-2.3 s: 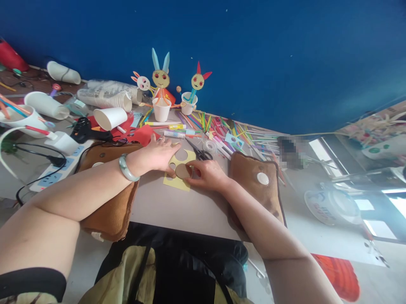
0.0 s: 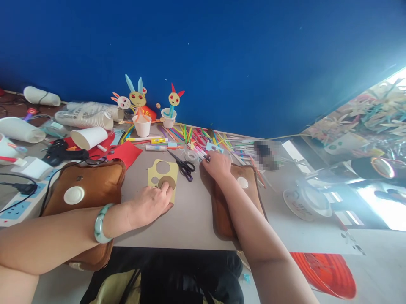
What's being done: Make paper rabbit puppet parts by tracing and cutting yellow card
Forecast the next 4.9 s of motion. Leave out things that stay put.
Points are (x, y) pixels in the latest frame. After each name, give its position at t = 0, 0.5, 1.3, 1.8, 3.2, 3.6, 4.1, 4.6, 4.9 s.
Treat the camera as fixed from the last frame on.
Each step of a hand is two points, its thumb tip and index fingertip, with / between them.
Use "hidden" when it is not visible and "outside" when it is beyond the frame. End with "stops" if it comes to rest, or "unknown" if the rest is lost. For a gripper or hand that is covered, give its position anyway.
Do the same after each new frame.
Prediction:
pink marker: hidden hidden hidden (209, 146) (208, 137) (201, 147) (199, 143) (199, 143) hidden
left hand: (167, 199)/(165, 196) (164, 198)/(167, 191) (166, 201)/(166, 194) (166, 202)/(166, 193) (166, 202)/(166, 193) (166, 202)/(165, 196) (167, 201)/(165, 197) (165, 202)/(166, 196) (171, 211)/(170, 188)
right hand: (206, 159)/(206, 158) (186, 177)/(194, 176) (187, 172)/(190, 170) (205, 156)/(207, 156) (210, 147)/(206, 143) (201, 150)/(198, 147) (207, 145)/(204, 147) (205, 158)/(208, 150) (198, 156)/(191, 147)

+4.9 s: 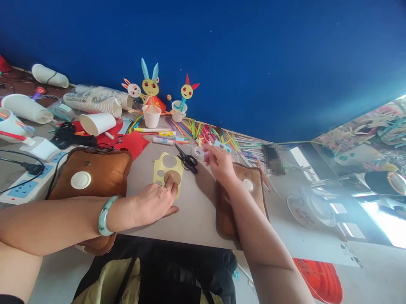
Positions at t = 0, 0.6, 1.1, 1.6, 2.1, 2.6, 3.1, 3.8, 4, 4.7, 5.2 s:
white pen with pink end: (211, 150) (208, 153) (201, 156) (196, 160) (200, 157) (188, 163) (178, 156) (176, 158) (175, 159) (177, 158) (183, 156)
right hand: (208, 153)/(201, 144) (196, 152)/(191, 151) (188, 156)/(189, 160) (186, 159)/(189, 164) (188, 156)/(190, 162) (178, 165)/(180, 164) (168, 160)/(172, 163) (165, 161)/(170, 165) (165, 162)/(170, 166) (170, 161)/(173, 164) (175, 161)/(176, 163)

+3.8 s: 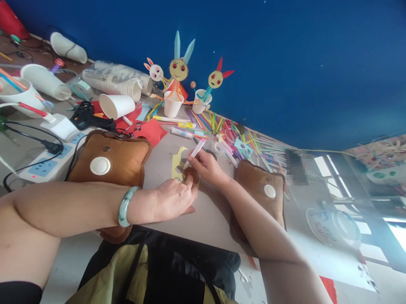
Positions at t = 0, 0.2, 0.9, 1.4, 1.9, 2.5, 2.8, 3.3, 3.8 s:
white pen with pink end: (195, 153) (194, 154) (196, 153) (203, 152) (208, 156) (212, 159) (213, 163) (214, 167) (236, 170)
left hand: (194, 207)/(196, 178) (194, 206)/(195, 179) (194, 206)/(195, 179) (194, 208)/(192, 181) (192, 208)/(192, 182) (192, 208)/(193, 181) (191, 207)/(195, 180) (191, 206)/(193, 181) (188, 185)/(192, 178)
right hand: (186, 156)/(189, 160) (186, 157)/(188, 161) (190, 156)/(191, 160) (195, 156)/(195, 159) (199, 160)/(199, 164) (204, 164)/(206, 166) (206, 167)/(208, 168) (206, 172)/(210, 173) (223, 175)/(225, 177)

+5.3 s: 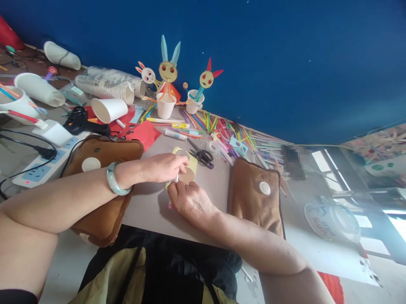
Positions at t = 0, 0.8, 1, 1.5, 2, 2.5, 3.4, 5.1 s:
white pen with pink end: (174, 187) (176, 186) (177, 186) (180, 190) (192, 202) (213, 196) (217, 190) (222, 187)
left hand: (176, 168)/(186, 168) (178, 168)/(186, 168) (178, 169)/(185, 170) (177, 178)/(179, 183) (177, 179)/(174, 185) (177, 178)/(177, 185) (175, 177)/(177, 183) unknown
right hand: (171, 195)/(176, 195) (176, 201)/(177, 204) (181, 203)/(179, 205) (183, 204)/(182, 208) (198, 204)/(194, 208) (209, 196)/(204, 197) (213, 191)/(209, 191) (216, 186)/(213, 185)

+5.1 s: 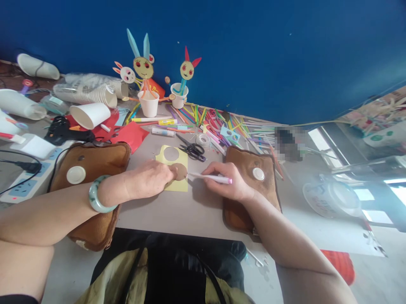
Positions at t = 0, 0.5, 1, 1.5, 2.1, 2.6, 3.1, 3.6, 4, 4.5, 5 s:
brown cardboard disc: (178, 171) (179, 173) (176, 171) (171, 159) (162, 147) (164, 146) (164, 145) hidden hidden hidden (151, 152)
yellow card with round holes: (173, 167) (173, 167) (173, 167) (173, 167) (173, 167) (173, 167) (173, 167) (173, 167) (173, 167) (173, 167) (179, 176)
white pen with pink end: (213, 178) (199, 176) (198, 177) (198, 177) (197, 178) (223, 167) (224, 166) (269, 150) (242, 144) (229, 145) (217, 146)
right hand: (206, 178)/(204, 177) (195, 185)/(190, 183) (191, 187)/(190, 185) (190, 188)/(189, 185) (191, 188)/(191, 187) (211, 172)/(209, 171) (212, 169)/(211, 168) (247, 147)/(254, 144) (226, 150)/(229, 141) (217, 155)/(215, 146) (213, 160)/(206, 146)

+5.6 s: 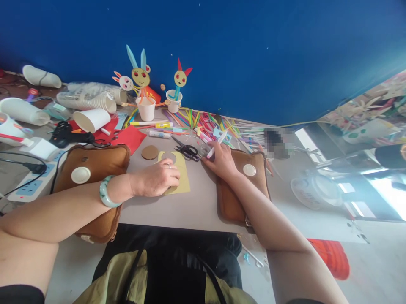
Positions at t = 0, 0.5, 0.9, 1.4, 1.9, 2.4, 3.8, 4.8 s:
yellow card with round holes: (176, 173) (176, 173) (178, 167) (177, 173) (175, 173) (175, 174) (171, 161) (171, 161)
white pen with pink end: (217, 144) (227, 141) (214, 151) (210, 155) (206, 167) (204, 164) (205, 153) (194, 164)
clear tape roll: (204, 150) (209, 150) (195, 164) (192, 169) (184, 175) (185, 176) (170, 170) (173, 168)
left hand: (171, 180)/(172, 190) (169, 181)/(165, 189) (172, 177)/(172, 182) (174, 164)/(175, 165) (182, 167)/(177, 171) (178, 168)/(179, 173) (169, 160)/(172, 162) (172, 159)/(176, 155)
right hand: (204, 157)/(206, 145) (206, 156)/(212, 144) (195, 172)/(203, 157) (192, 181)/(201, 163) (190, 187)/(191, 177) (188, 188)/(191, 174) (189, 163)/(194, 151) (183, 183)/(184, 169)

